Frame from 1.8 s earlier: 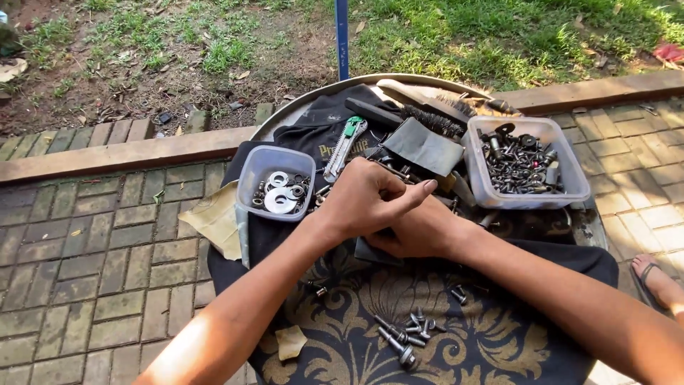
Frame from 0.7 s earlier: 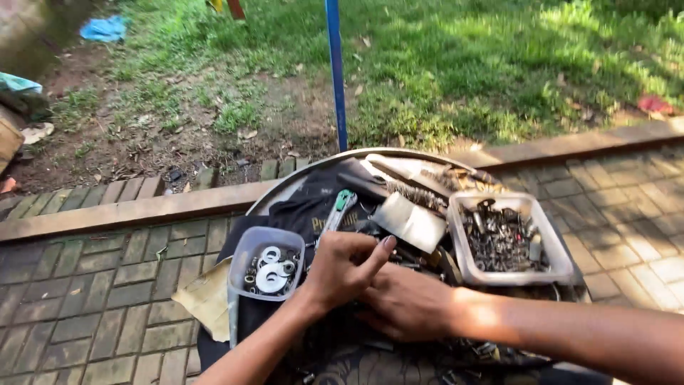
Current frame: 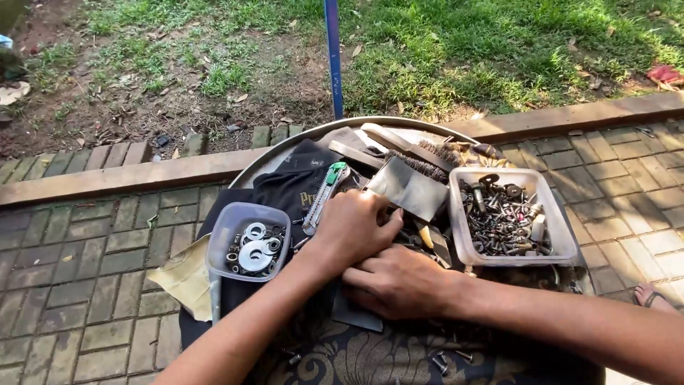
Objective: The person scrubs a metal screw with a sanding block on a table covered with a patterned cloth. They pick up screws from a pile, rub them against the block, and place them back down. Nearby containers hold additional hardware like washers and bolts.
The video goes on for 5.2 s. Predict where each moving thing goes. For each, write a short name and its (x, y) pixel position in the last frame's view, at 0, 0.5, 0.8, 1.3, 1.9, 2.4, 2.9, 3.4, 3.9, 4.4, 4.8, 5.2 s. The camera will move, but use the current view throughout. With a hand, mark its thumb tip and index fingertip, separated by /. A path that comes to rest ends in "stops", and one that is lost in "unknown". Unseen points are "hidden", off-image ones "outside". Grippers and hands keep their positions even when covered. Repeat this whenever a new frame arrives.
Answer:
left hand: (400, 215)/(383, 216) (383, 225)/(368, 225) (353, 257)/(353, 248) (348, 280)/(347, 267) (344, 279)/(348, 265) (346, 287)/(349, 262) (344, 286)/(348, 262) (342, 286)/(347, 264) (341, 286)/(347, 268) (341, 284)/(345, 268) (341, 285)/(346, 268) (349, 283)/(349, 268)
right hand: (352, 291)/(358, 284) (362, 300)/(364, 291) (360, 307)/(362, 296) (372, 310)/(377, 302) (376, 325)/(386, 327) (365, 327)/(380, 317) (369, 321)/(371, 313) (377, 321)/(380, 316) (374, 315)/(378, 313) (388, 323)/(388, 317) (378, 327)/(377, 316) (371, 317)/(359, 307)

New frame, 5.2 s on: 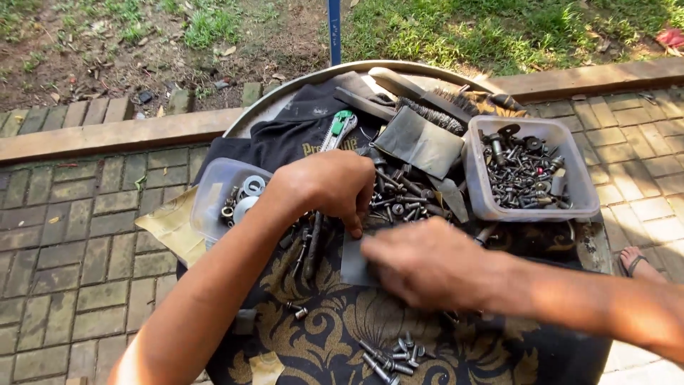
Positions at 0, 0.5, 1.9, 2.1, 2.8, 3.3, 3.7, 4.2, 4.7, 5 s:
right hand: (383, 268)/(371, 258) (382, 250)/(373, 248) (375, 263)/(353, 259) (385, 238)/(366, 234) (369, 280)/(358, 267) (388, 280)/(364, 272) (396, 239)/(377, 225) (389, 264)/(374, 252) (381, 271)/(368, 260) (380, 255)/(363, 242)

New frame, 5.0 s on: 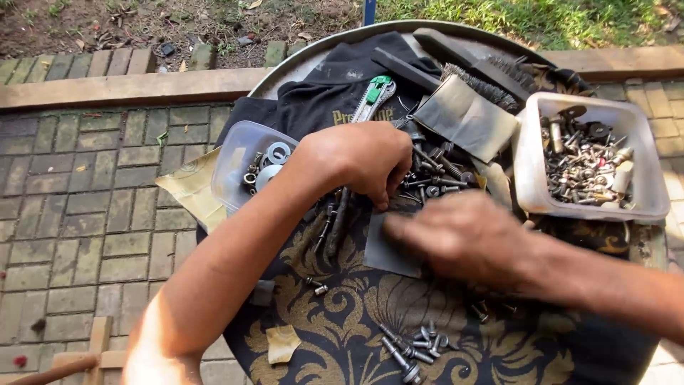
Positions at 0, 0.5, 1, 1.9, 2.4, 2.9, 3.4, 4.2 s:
left hand: (376, 205)/(386, 194) (377, 206)/(387, 196) (375, 204)/(383, 196) (378, 191)/(387, 194) (376, 212)/(386, 198) stops
right hand: (408, 239)/(391, 222) (393, 255)/(377, 240) (389, 263)/(370, 247) (420, 223)/(390, 207) (419, 238)/(405, 220) (439, 245)/(406, 232) (435, 264)/(412, 241) (446, 269)/(420, 251)

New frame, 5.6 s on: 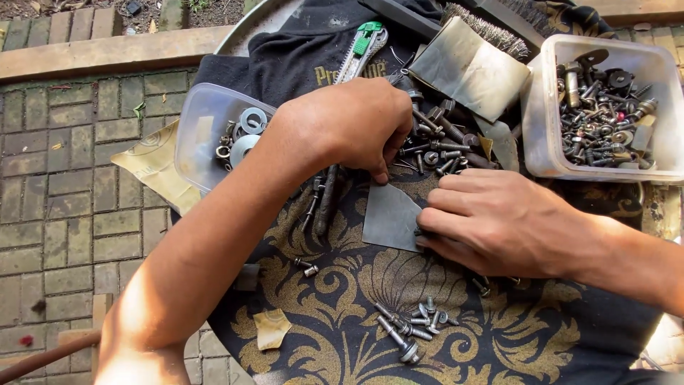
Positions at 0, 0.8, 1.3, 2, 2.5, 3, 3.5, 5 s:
right hand: (417, 237)/(438, 229) (420, 253)/(421, 248) (427, 251)/(439, 255) (421, 213)/(416, 196) (412, 219)/(430, 227) (397, 249)/(404, 246) (405, 228)/(418, 239) (390, 229)/(380, 220)

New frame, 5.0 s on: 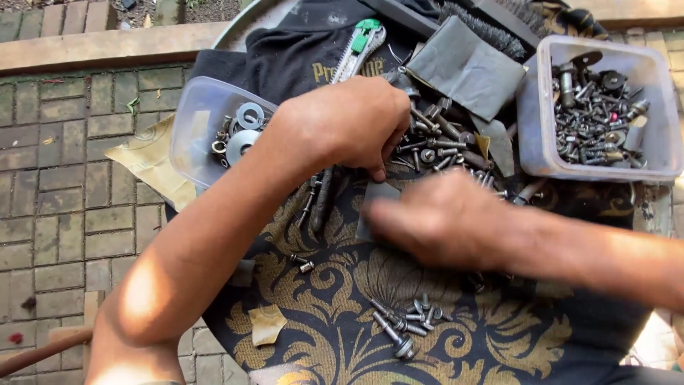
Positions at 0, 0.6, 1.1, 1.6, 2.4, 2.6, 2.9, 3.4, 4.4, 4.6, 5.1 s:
small grey sandpaper piece: (374, 212) (382, 223) (378, 219) (382, 222) (389, 222) (383, 217) (387, 219) (383, 214) (384, 213) (392, 219) (390, 217)
left hand: (370, 183)/(378, 161) (368, 147)/(381, 152) (373, 178)/(378, 160) (371, 167)/(377, 156) (370, 140)/(378, 152) (371, 170)/(378, 151) (387, 169)/(379, 151) (371, 185)/(376, 157) stops
right hand: (385, 224)/(375, 214) (377, 199)/(374, 188) (387, 213)/(375, 206) (378, 199)/(376, 190) (390, 191)/(384, 176) (382, 208)/(385, 206) (392, 204)/(398, 196) (398, 222)/(402, 223) (411, 232)/(425, 237) (412, 204)/(421, 195) (415, 218)/(430, 212)

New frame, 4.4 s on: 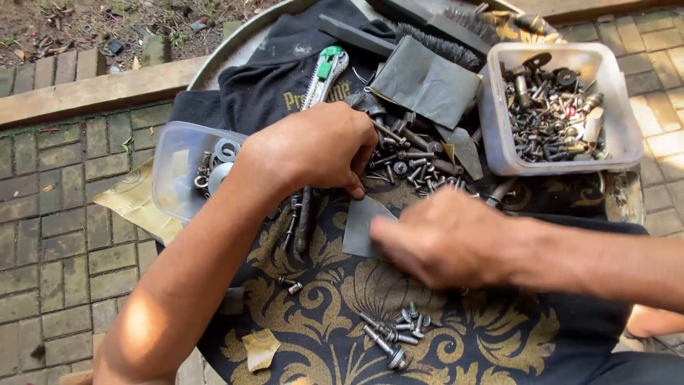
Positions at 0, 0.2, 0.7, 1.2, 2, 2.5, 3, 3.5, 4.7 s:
right hand: (390, 243)/(403, 247) (390, 215)/(397, 207) (395, 229)/(407, 222) (392, 247)/(399, 240) (405, 255)/(399, 238) (400, 243)/(413, 234) (394, 227)/(411, 225) (403, 244)/(415, 240) (397, 249)/(419, 256)

